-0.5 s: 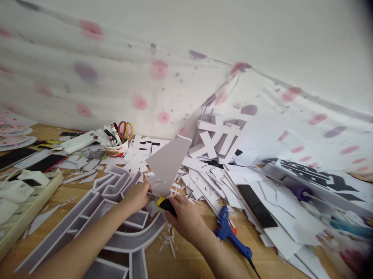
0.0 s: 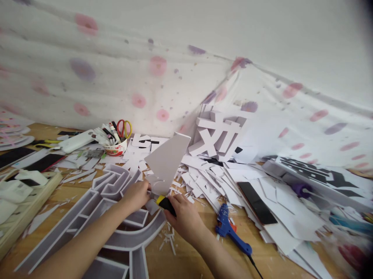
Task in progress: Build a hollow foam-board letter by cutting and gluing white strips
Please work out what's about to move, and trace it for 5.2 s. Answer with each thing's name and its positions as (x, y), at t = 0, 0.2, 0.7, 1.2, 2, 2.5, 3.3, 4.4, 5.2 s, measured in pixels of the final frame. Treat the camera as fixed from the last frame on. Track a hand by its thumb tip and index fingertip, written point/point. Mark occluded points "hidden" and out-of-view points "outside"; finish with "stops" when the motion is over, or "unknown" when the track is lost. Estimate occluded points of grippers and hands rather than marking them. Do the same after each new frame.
yellow and black utility knife: (165, 203) (164, 203) (165, 202) (167, 203) (169, 204) (171, 205) (176, 207) (180, 210) (189, 208)
right hand: (167, 210)/(165, 200) (167, 211)/(166, 200) (166, 209)/(165, 201) (167, 209)/(166, 203) (171, 210)/(171, 208) (173, 210)/(173, 207) (178, 213)/(177, 210) (181, 216)/(181, 211) (190, 212)/(186, 214)

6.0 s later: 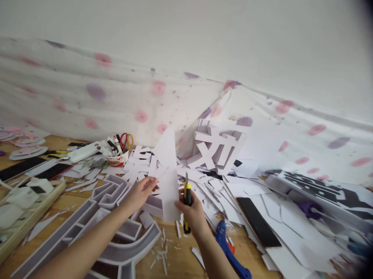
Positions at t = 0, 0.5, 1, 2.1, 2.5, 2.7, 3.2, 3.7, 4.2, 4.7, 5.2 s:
white foam-board offcut sheet: (167, 175) (179, 173) (184, 180) (168, 214) (174, 209) (173, 208) stops
yellow and black utility knife: (187, 200) (197, 204) (199, 209) (180, 241) (171, 238) (175, 233) (165, 229) (165, 233) (162, 229) (163, 231) (166, 235)
large hollow foam-board letter: (100, 231) (100, 233) (102, 229) (90, 214) stops
left hand: (156, 182)/(154, 186) (133, 208)/(132, 187) (134, 204)/(137, 183) (155, 255)/(154, 243) (150, 249)/(148, 241) (152, 247)/(151, 242) (154, 246)/(155, 241) stops
right hand: (176, 201)/(179, 192) (187, 203)/(190, 196) (190, 206)/(194, 201) (170, 245)/(168, 240) (167, 246)/(160, 244) (168, 241)/(164, 238) (167, 238)/(165, 225) (167, 240)/(164, 223) (170, 242)/(161, 219) (172, 245)/(163, 221) (179, 249)/(166, 223)

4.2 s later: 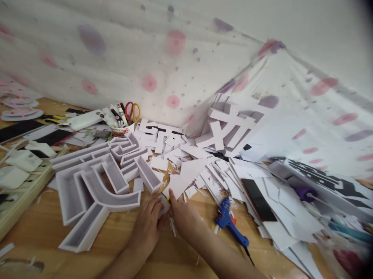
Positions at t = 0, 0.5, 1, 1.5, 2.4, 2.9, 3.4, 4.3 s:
white foam-board offcut sheet: (181, 181) (181, 181) (182, 181) (181, 181) (181, 182) (176, 178) (178, 171) (193, 160)
yellow and black utility knife: (170, 199) (171, 201) (173, 204) (176, 208) (192, 212) (187, 195) (213, 218) hidden
left hand: (163, 212)/(165, 208) (164, 212)/(165, 210) (164, 212)/(164, 210) (164, 212)/(164, 209) (161, 211)/(162, 212) (161, 206)/(160, 213) (164, 197)/(157, 184) (168, 182)/(165, 177)
right hand: (178, 210)/(170, 190) (180, 213)/(171, 192) (186, 217)/(174, 195) (192, 221)/(178, 200) (194, 217)/(190, 199) (188, 197)/(190, 184) (181, 176)/(183, 175) (188, 172)/(191, 171)

